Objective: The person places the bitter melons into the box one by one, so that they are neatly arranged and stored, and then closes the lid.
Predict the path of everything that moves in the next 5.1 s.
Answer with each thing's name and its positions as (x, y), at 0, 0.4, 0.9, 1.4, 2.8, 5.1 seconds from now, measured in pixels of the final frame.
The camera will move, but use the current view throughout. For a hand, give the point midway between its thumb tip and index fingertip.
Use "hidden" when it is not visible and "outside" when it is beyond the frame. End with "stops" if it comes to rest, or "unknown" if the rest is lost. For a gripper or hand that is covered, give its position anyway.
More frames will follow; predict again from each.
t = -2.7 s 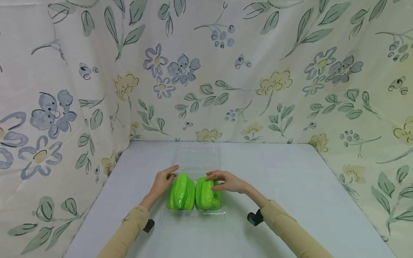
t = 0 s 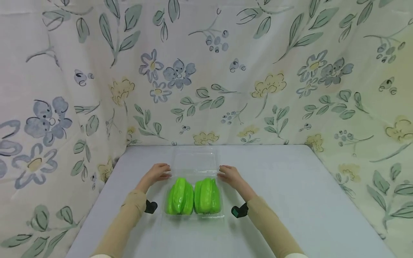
clear plastic clamshell box: (194, 191) (194, 191) (195, 192) (198, 194) (203, 195) (212, 177)
green bitter melon: (206, 195) (206, 195) (207, 200) (210, 199) (216, 197) (225, 177)
left hand: (167, 167) (168, 167) (169, 167) (172, 173) (174, 213) (186, 195)
right hand: (221, 168) (219, 166) (222, 169) (228, 178) (234, 185) unknown

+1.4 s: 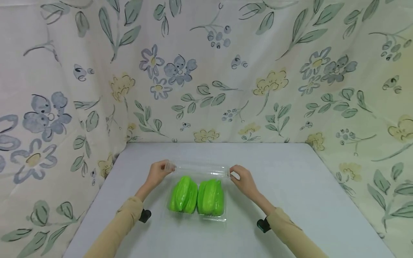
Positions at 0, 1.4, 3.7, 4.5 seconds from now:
clear plastic clamshell box: (198, 191) (203, 192) (212, 174) (212, 174)
green bitter melon: (210, 196) (216, 195) (225, 175) (225, 175)
left hand: (173, 170) (174, 211) (186, 193) (186, 193)
right hand: (228, 175) (235, 183) unknown

